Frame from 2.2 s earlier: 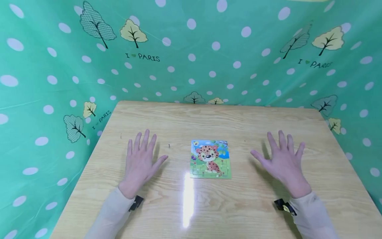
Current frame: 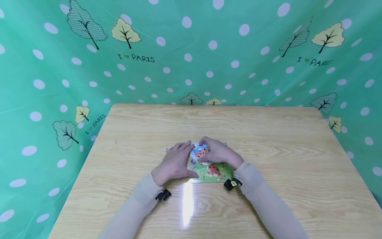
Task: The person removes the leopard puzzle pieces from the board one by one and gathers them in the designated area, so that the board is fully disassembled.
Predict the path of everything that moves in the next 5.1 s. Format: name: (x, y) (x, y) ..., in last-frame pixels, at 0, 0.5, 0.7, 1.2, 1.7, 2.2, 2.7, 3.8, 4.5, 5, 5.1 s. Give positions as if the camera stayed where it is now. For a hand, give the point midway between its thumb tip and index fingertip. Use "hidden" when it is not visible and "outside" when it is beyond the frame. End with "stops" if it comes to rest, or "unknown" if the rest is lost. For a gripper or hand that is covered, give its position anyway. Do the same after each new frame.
puzzle piece with sun and leopard ear: (199, 150) (199, 150) (199, 150) (198, 149) (199, 149) (201, 148) (205, 148) (221, 144) (239, 140) (256, 135) (257, 134)
right hand: (197, 154) (197, 154) (197, 153) (198, 147) (200, 146) (204, 144) (208, 144) (224, 140) (242, 135) (260, 130) (261, 129)

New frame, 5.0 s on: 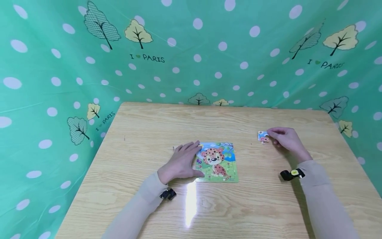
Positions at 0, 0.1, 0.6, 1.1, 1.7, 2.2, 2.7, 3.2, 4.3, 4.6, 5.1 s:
right hand: (267, 132) (269, 131) (267, 130) (267, 130) (263, 130) (248, 135) (234, 141) (216, 147) (208, 154) (208, 154) (205, 152)

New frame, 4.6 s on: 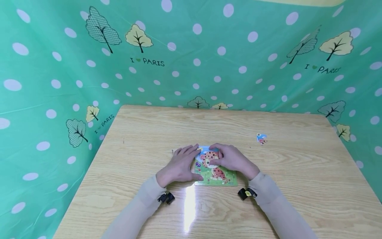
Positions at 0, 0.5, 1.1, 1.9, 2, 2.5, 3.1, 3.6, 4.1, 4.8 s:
puzzle piece with leopard forehead: (211, 153) (211, 153) (211, 153) (211, 153) (211, 153) (213, 152) (213, 152) (213, 152) (216, 148) (222, 145)
right hand: (207, 157) (204, 155) (204, 156) (211, 147) (212, 146) (212, 153) (212, 151) (213, 151) (216, 147) (224, 143)

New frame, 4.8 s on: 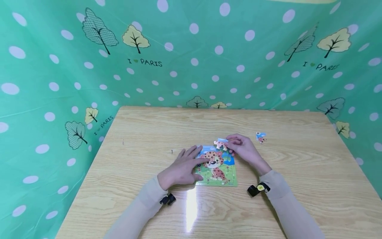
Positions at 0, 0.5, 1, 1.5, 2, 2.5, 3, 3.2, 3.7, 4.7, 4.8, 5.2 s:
puzzle piece with leopard forehead: (221, 144) (227, 145) (239, 139) (250, 137) (258, 135) (271, 133) (277, 138) (274, 138) (269, 137) stops
right hand: (224, 142) (231, 142) (244, 137) (256, 135) (264, 133) (277, 132) (283, 136) (281, 136) (277, 134) stops

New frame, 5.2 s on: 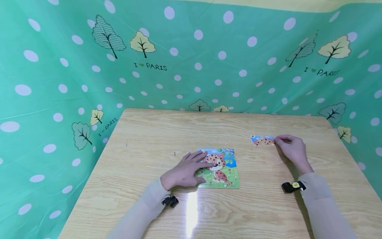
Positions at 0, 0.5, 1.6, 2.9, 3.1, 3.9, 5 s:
right hand: (276, 138) (258, 141) (219, 158) (219, 162) (219, 163) (220, 163) (225, 160)

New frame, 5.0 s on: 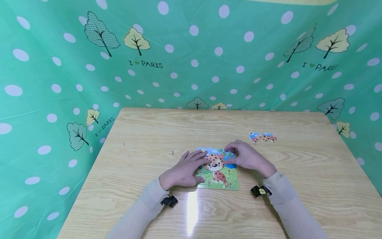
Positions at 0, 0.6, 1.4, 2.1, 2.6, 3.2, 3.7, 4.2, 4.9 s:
puzzle piece with blue sky and leaves: (228, 155) (229, 156) (230, 153) (246, 145) (257, 142) (271, 137) (281, 138) stops
right hand: (223, 158) (226, 160) (231, 149) (249, 138) (260, 135) (274, 131) (284, 132) stops

